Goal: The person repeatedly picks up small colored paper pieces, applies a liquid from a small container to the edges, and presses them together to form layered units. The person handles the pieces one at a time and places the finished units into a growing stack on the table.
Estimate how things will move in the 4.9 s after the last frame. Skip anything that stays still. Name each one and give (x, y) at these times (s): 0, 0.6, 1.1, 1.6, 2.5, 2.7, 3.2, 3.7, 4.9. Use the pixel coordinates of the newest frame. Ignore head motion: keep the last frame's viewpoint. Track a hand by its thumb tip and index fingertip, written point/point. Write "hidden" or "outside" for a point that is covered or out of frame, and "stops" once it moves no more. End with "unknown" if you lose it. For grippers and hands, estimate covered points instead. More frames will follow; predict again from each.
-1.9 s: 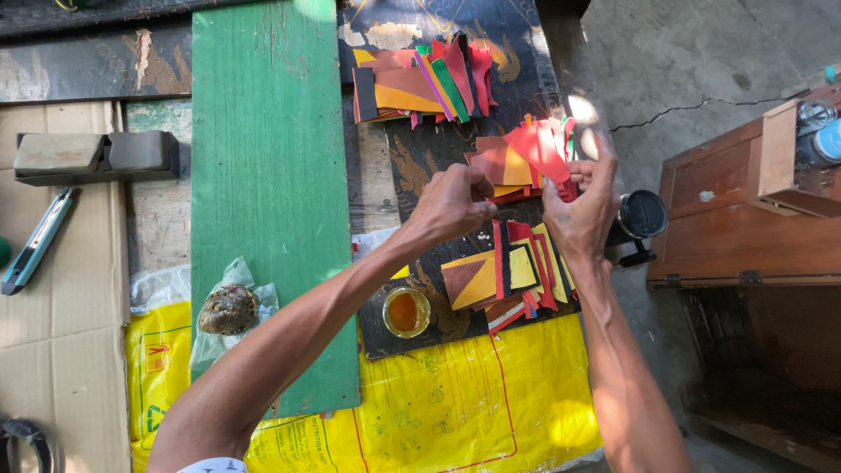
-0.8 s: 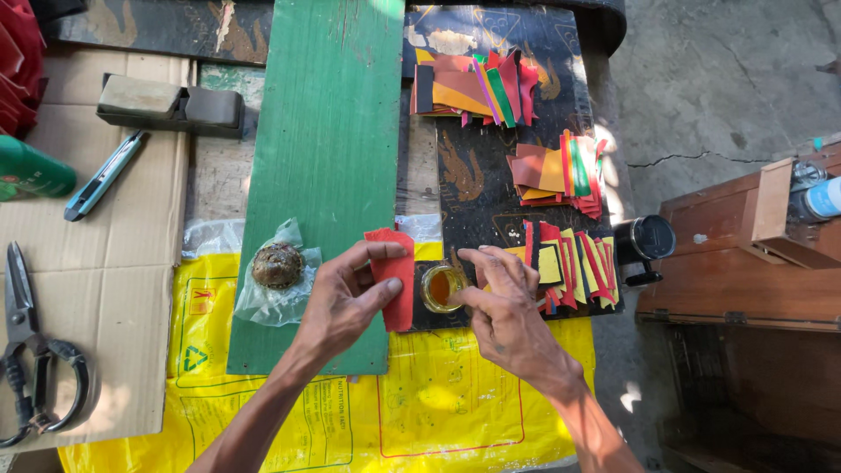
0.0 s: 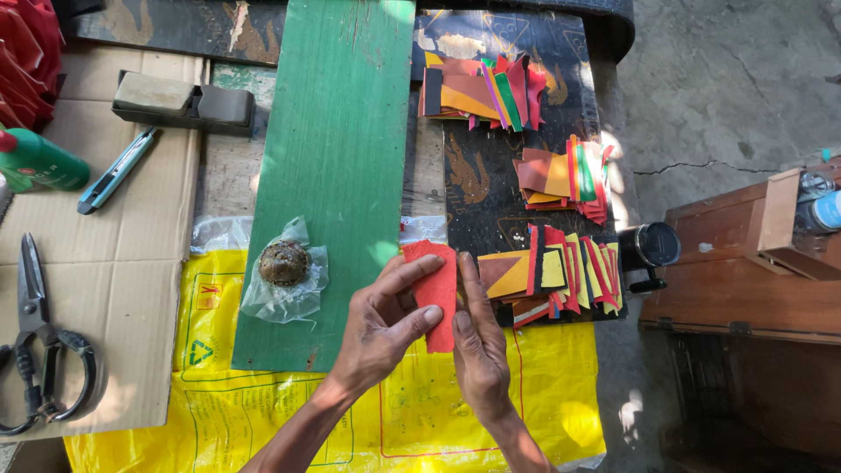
wide red paper piece: (434, 292) (433, 283) (430, 272) (430, 271) (509, 230) (544, 262) (550, 269) (536, 265) (536, 265)
left hand: (440, 315)/(441, 263) (440, 303)/(440, 253) (443, 297)/(431, 237) (443, 296)/(431, 238) (491, 221)/(506, 214) (538, 247)/(547, 239) (545, 257)/(544, 252) (555, 189)/(576, 170) (565, 192)/(560, 185)
right hand: (461, 315)/(466, 260) (468, 332)/(462, 281) (466, 347)/(459, 294) (475, 346)/(462, 291) (651, 335)/(673, 293) (625, 311)/(683, 285) (581, 295)/(617, 260) (633, 251)/(658, 220) (602, 191)/(637, 169)

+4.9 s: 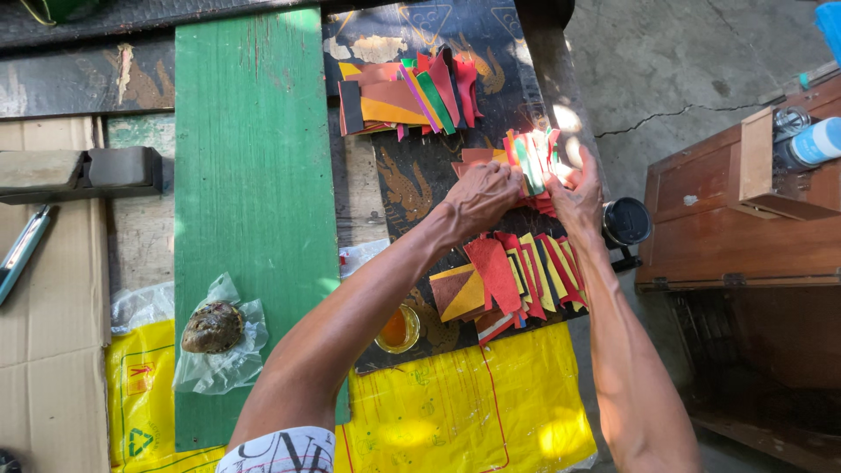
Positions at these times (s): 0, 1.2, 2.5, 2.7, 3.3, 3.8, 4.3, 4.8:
brown-orange-yellow paper piece with red stripe: (505, 158) (323, 306) (309, 406) (323, 413) (337, 423) (331, 417) (318, 409) (314, 407)
left hand: (508, 186)/(502, 178) (303, 298)/(307, 276) (313, 382)/(316, 363) (335, 391)/(337, 371) (355, 394)/(365, 367) (351, 385)/(354, 363) (337, 372)/(342, 346) (332, 364)/(338, 334)
right hand: (548, 177)/(583, 147) (416, 350)/(382, 331) (416, 355)/(393, 358) (395, 387)/(371, 355) (383, 409)/(362, 351) (387, 429)/(363, 369) (390, 441)/(385, 362) (372, 447)/(363, 384)

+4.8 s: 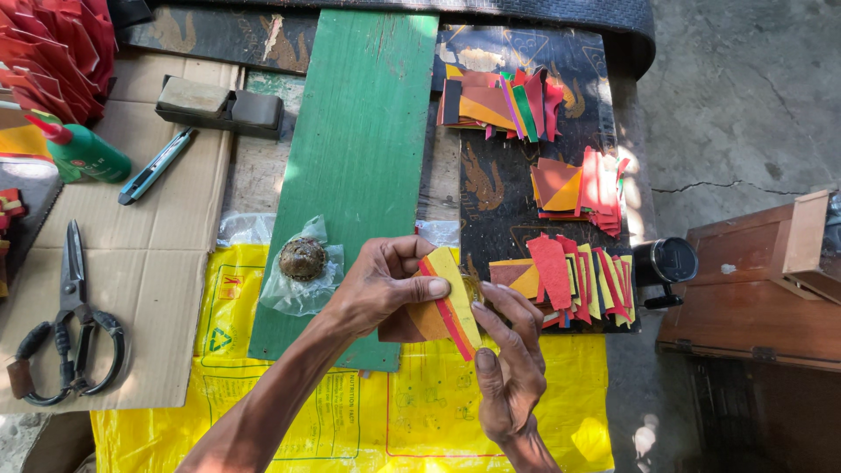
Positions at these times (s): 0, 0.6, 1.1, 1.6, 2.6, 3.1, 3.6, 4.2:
brown-orange-yellow paper piece with red stripe: (431, 313) (428, 306) (433, 308) (428, 300) (554, 260) (540, 283) stops
left hand: (444, 286)/(447, 267) (441, 282)/(444, 263) (446, 283)/(447, 266) (439, 273)/(440, 259) (568, 239)/(569, 232) (554, 268)/(550, 256) (576, 201)/(595, 185) (589, 189)/(577, 192)
right hand: (481, 352)/(475, 304) (486, 354)/(485, 323) (494, 345)/(476, 290) (507, 362)/(482, 319) (684, 316)/(704, 281) (587, 304)/(617, 268) (643, 259)/(668, 227) (622, 222)/(651, 182)

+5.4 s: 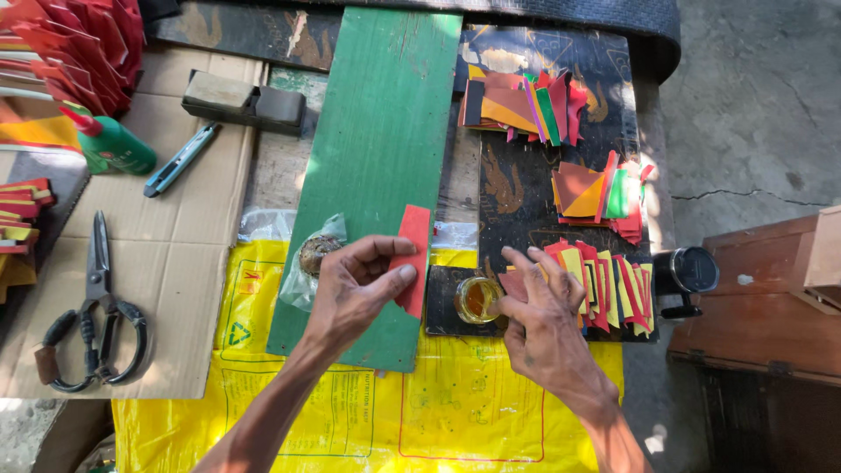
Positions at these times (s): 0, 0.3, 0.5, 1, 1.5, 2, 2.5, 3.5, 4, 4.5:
narrow red paper strip: (413, 259) (408, 275) (408, 281) (431, 286) (464, 296) (466, 299) (463, 285) (461, 262) (463, 254) (498, 231)
left hand: (410, 270)/(413, 251) (407, 287)/(410, 268) (407, 292)/(410, 269) (434, 300)/(436, 263) (468, 322)/(471, 270) (469, 321)/(473, 272) (465, 305)/(467, 257) (472, 294)/(461, 232) (476, 285)/(461, 224) (515, 258)/(498, 201)
right hand: (518, 327)/(492, 312) (516, 330)/(495, 316) (514, 327)/(489, 312) (509, 311)/(491, 306) (492, 316)/(496, 252) (499, 317)/(495, 255) (498, 335)/(488, 283) (493, 343)/(489, 280) (493, 344)/(495, 284) (534, 335)/(548, 280)

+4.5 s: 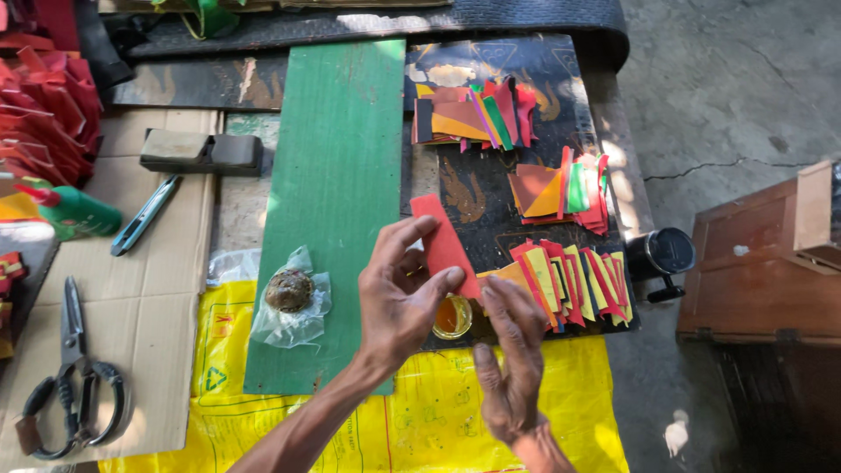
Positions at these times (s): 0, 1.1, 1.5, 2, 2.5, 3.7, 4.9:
narrow red paper strip: (445, 247) (533, 282) stops
brown-orange-yellow paper piece with black and red stripes: (545, 192) (545, 192) (545, 192) (550, 187) (534, 126) (360, 293) (400, 355)
left hand: (459, 272)/(434, 218) (502, 254)/(512, 257) (550, 217)/(555, 191) (538, 217)/(550, 198) (507, 160)/(530, 102) (338, 286)/(338, 266) (399, 349)/(410, 334)
right hand: (480, 347)/(488, 290) (566, 306)/(590, 256) (616, 214)/(637, 174) (613, 221)/(628, 174) (613, 216)/(619, 172) (414, 343)/(407, 326) (438, 350)/(417, 308)

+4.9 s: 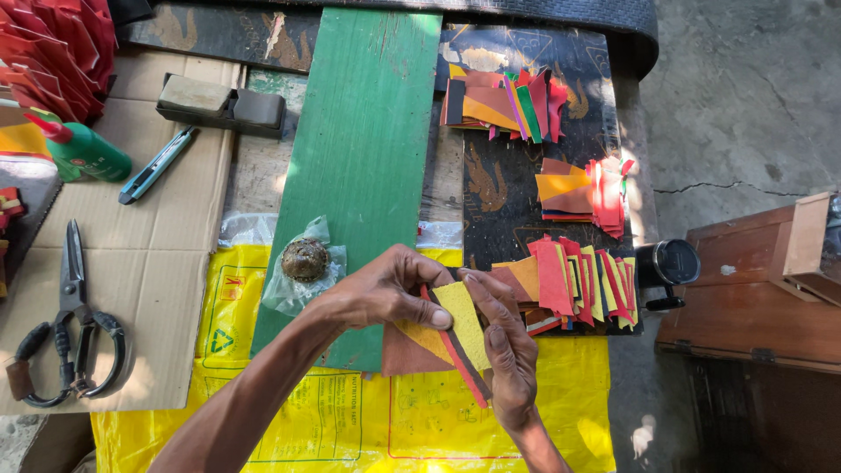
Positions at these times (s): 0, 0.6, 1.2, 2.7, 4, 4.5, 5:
brown-orange-yellow paper piece with black and red stripes: (438, 332) (435, 331) (433, 326) (431, 311) (520, 203) (527, 284) (539, 284)
left hand: (446, 325)/(455, 312) (440, 316)/(452, 303) (435, 312)/(447, 297) (433, 293)/(443, 280) (505, 186)/(511, 175) (534, 272)/(531, 262) (534, 279)/(529, 262)
right hand: (494, 330)/(469, 287) (490, 349)/(472, 297) (485, 361)/(478, 317) (510, 360)/(482, 317) (745, 347)/(734, 298) (612, 312)/(632, 281) (575, 301)/(601, 263)

